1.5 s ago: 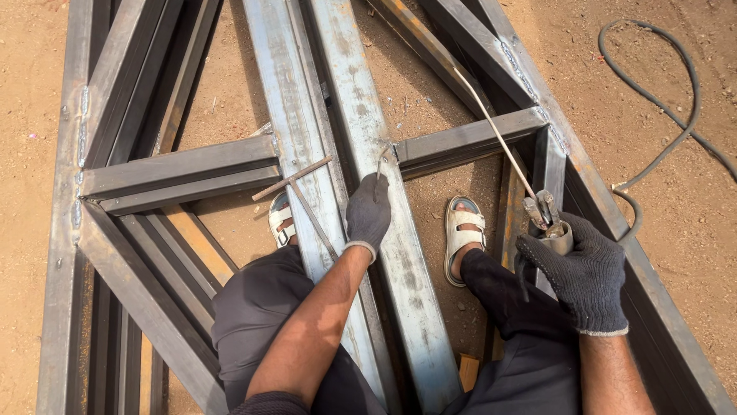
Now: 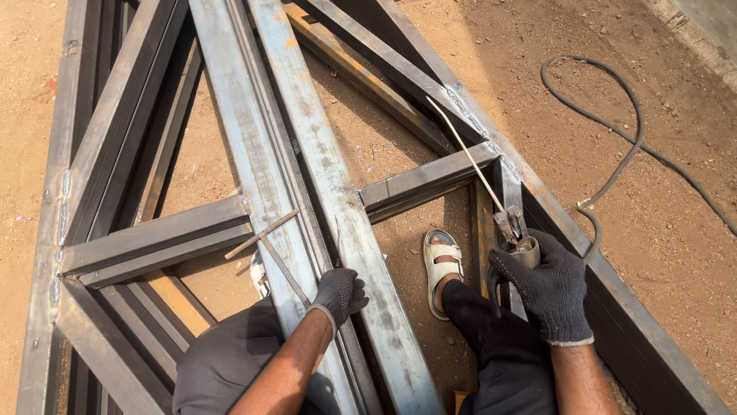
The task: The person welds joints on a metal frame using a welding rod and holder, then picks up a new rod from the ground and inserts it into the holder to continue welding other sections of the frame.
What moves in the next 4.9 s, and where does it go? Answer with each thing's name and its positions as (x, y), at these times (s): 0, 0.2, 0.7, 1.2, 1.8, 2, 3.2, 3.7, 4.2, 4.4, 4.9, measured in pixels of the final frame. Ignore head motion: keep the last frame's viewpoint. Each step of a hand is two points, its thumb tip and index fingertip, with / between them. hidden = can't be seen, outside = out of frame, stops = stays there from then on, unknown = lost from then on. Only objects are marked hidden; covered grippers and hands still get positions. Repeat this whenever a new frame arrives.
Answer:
electrode holder: (519, 242) (514, 246) (510, 248) (528, 231) (518, 245) (515, 237) (509, 243) (513, 232) (507, 250) (500, 260) (482, 268)
long welding electrode: (466, 152) (459, 155) (452, 148) (481, 125) (471, 139) (465, 136) (466, 148) (472, 137) (460, 160) (435, 172) (418, 195)
thin filler welding rod: (339, 243) (300, 129) (345, 212) (354, 184) (357, 194) (353, 200) (383, 205) (377, 214) (381, 234) (384, 226) (386, 217)
left hand: (350, 263)/(355, 266) (327, 207)/(336, 201) (347, 255)/(357, 261) (381, 255)/(390, 261) (369, 236)/(373, 237) (372, 235)/(377, 249) (391, 237)/(395, 240) (394, 266)/(397, 269) (400, 265)/(402, 265) (403, 257)/(406, 257) (404, 250)/(411, 250)
right hand: (493, 257)/(515, 239) (493, 262)/(515, 242) (490, 271)/(512, 250) (506, 263)/(529, 242) (494, 255)/(519, 243) (491, 255)/(514, 241) (490, 254)/(514, 241) (489, 255)/(513, 240) (486, 261)/(508, 244) (480, 276)/(501, 252) (467, 288)/(488, 256)

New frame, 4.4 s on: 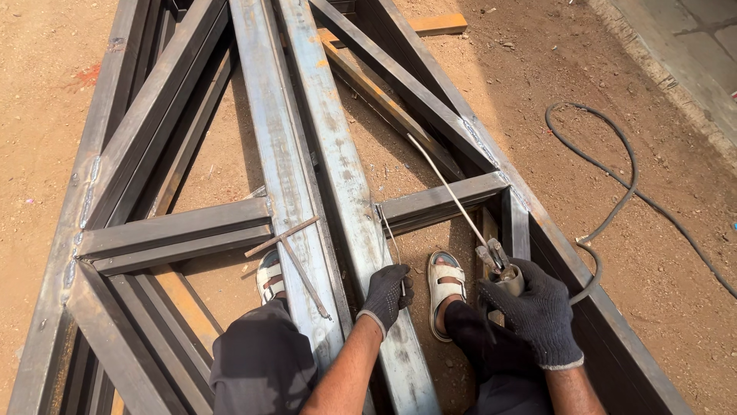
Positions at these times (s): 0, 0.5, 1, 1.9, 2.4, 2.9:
electrode holder: (503, 272) (485, 279) (468, 287) (469, 289) (471, 283) (468, 282)
long welding electrode: (447, 187) (428, 207) (408, 222) (406, 227) (408, 232) (407, 226)
right hand: (484, 286)/(503, 265) (471, 297)/(491, 269) (453, 302)/(475, 285) (452, 309)/(472, 294) (458, 299)/(476, 283) (453, 300)/(471, 278)

